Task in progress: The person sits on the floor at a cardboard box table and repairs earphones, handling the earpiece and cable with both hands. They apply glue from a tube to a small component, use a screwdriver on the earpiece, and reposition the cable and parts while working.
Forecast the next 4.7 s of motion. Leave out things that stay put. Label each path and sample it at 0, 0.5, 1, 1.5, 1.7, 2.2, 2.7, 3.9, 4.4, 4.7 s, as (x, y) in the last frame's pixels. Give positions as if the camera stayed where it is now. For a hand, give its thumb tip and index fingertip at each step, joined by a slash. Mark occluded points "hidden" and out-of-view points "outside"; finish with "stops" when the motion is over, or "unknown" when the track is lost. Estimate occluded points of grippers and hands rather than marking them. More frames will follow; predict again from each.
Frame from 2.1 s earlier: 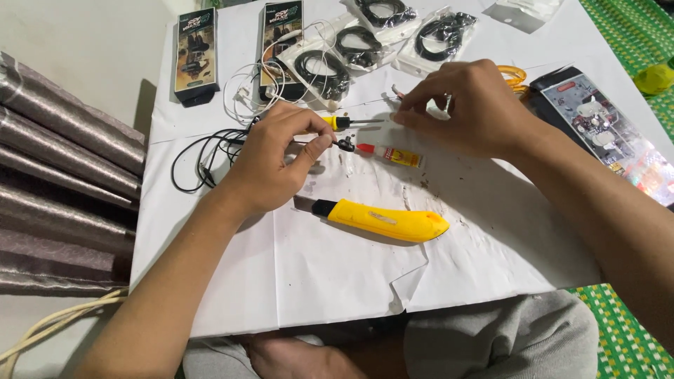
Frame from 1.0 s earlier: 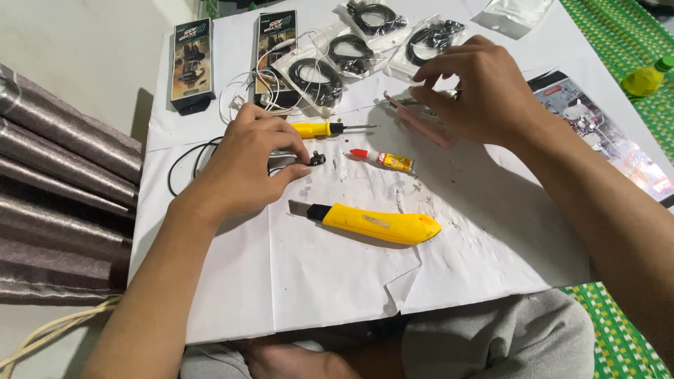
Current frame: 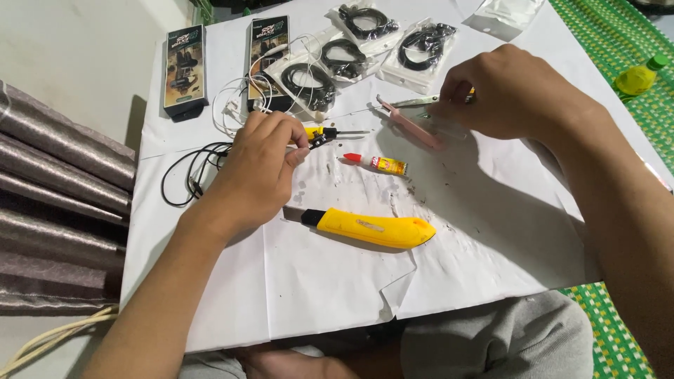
black wired earphone earpiece: (318, 140) (321, 143) (323, 142) (325, 145) (325, 146) (325, 148) (326, 150) (363, 151) (366, 154) (369, 157)
pink tweezers: (412, 126) (410, 138) (413, 135) (404, 142) (399, 145) stops
left hand: (296, 151)/(303, 148) (301, 155)/(306, 153) (302, 155)/(306, 152) (302, 156)/(307, 155) (306, 156)/(308, 154) (300, 163)/(308, 156) (312, 158)/(308, 159) (349, 168)/(348, 164) (352, 172)/(353, 167) (354, 176)/(356, 169)
right hand: (444, 108)/(452, 99) (431, 144)/(426, 126) (407, 117)/(390, 101) (370, 148)/(366, 170) (367, 163)/(365, 183) (365, 150)/(364, 150) (377, 120)/(391, 157) (414, 85)/(417, 76) (412, 83)/(418, 79) (415, 79)/(413, 84)

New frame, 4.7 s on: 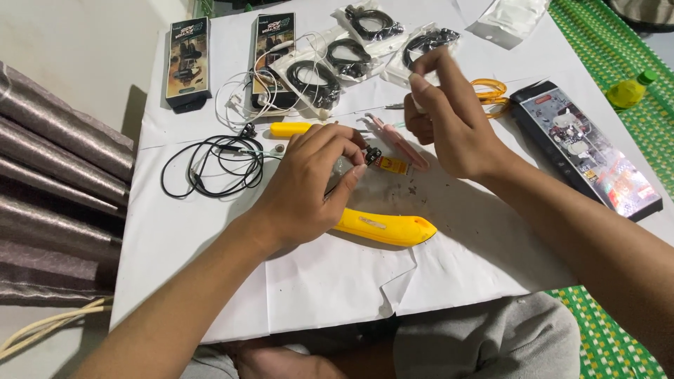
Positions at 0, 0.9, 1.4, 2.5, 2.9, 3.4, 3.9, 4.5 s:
black wired earphone earpiece: (372, 156) (357, 141) (357, 140) (374, 153) stops
left hand: (357, 174)/(358, 167) (344, 160)/(344, 155) (343, 160)/(344, 157) (361, 172)/(359, 169) (365, 179)/(363, 174) (366, 179)/(370, 170) (369, 173)/(369, 172) (368, 172)/(368, 170)
right hand: (418, 82)/(417, 86) (414, 100)/(409, 117) (413, 94)/(416, 106) (396, 113)/(378, 124) (390, 131)/(378, 131) (401, 122)/(382, 125) (384, 127)/(372, 134) (385, 128)/(373, 141)

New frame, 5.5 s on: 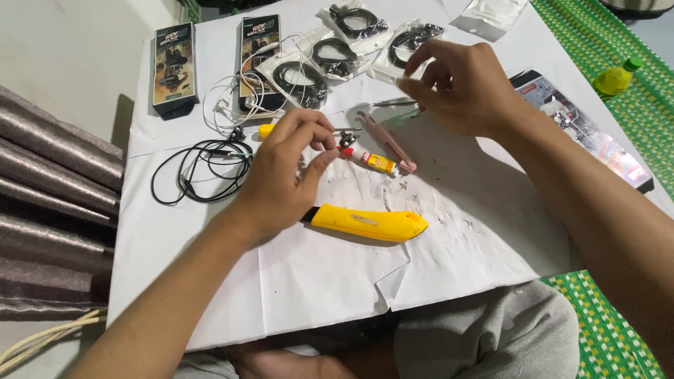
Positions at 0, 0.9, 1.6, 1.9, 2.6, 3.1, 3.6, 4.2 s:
black wired earphone earpiece: (347, 140) (354, 180) (354, 187) (353, 189) (341, 150) (337, 150) (343, 171) (343, 171)
pink tweezers: (389, 143) (389, 143) (371, 140) (384, 107) (383, 132) (377, 134) (371, 137) (368, 140)
left hand: (332, 155)/(331, 151) (335, 187)/(331, 188) (352, 201)/(350, 177) (346, 192)/(345, 177) (327, 153)/(323, 158) (323, 149)/(319, 155) (345, 159)/(325, 150) (317, 142)/(322, 144)
right hand: (408, 88)/(411, 77) (415, 111)/(433, 84) (378, 145)/(392, 135) (394, 115)/(389, 99) (374, 122)/(397, 138) (368, 133)/(386, 130) (364, 133)/(367, 129) (365, 137)/(359, 130)

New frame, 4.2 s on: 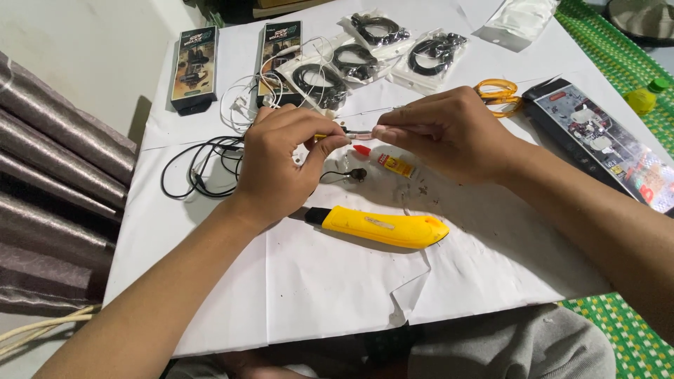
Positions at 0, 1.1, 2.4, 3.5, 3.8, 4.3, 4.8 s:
black wired earphone earpiece: (358, 174) (358, 174) (358, 174) (351, 142) (352, 145) stops
pink tweezers: (395, 132) (416, 131) (410, 134) (406, 138) (408, 141) (407, 135) (404, 146)
left hand: (337, 141)/(342, 142) (355, 170)/(349, 138) (350, 175)/(350, 171) (348, 155)/(348, 159) (350, 163)/(349, 161) stops
right hand: (386, 137)/(380, 131) (401, 123)/(413, 132) (405, 137)/(421, 138) (400, 147)/(405, 142) (397, 147)/(404, 143) (401, 141)/(409, 142) (396, 148)/(409, 153)

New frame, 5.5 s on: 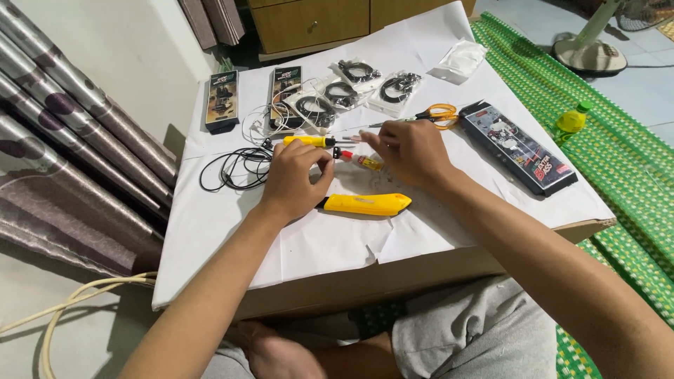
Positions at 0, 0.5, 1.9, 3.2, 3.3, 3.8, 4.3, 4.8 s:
black wired earphone earpiece: (337, 153) (338, 153) (336, 154) (339, 150) (342, 152) (344, 148) (342, 140) (333, 135)
left hand: (334, 165)/(333, 161) (335, 166)/(334, 161) (333, 166)/(332, 164) (337, 163)/(336, 161) (340, 163)/(338, 160) (341, 161)/(340, 156) (340, 152)/(338, 149) (330, 141)/(331, 143)
right hand: (371, 135)/(382, 148) (368, 137)/(377, 150) (363, 142)/(373, 147) (366, 129)/(374, 150) (362, 135)/(372, 153) (357, 150)/(355, 143) (359, 151)/(354, 138) (360, 141)/(355, 141)

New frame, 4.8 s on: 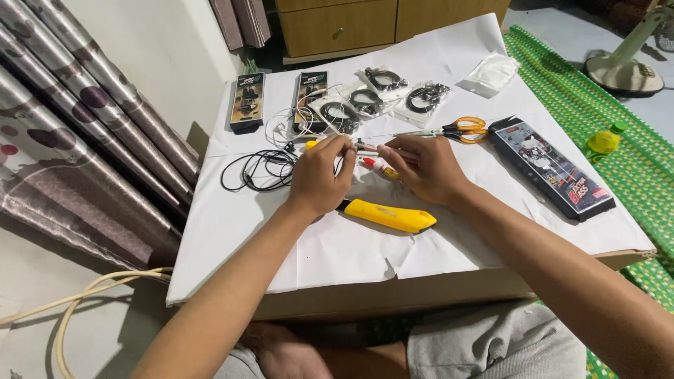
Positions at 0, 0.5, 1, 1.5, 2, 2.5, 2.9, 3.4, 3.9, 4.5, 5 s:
left hand: (355, 151)/(356, 152) (357, 147)/(358, 151) (356, 148)/(357, 153) (359, 153)/(359, 158) (355, 159)/(355, 163) (355, 161)/(355, 168) (356, 163)/(356, 166) (357, 163)/(355, 162) stops
right hand: (386, 152)/(380, 152) (390, 149)/(386, 147) (397, 146)/(396, 146) (394, 150)/(393, 150) (387, 155)/(384, 152) (388, 158)/(385, 156) (388, 159)/(385, 158) (385, 163)/(384, 158) (385, 164)/(385, 158) (387, 165)/(385, 157) (391, 162)/(390, 153)

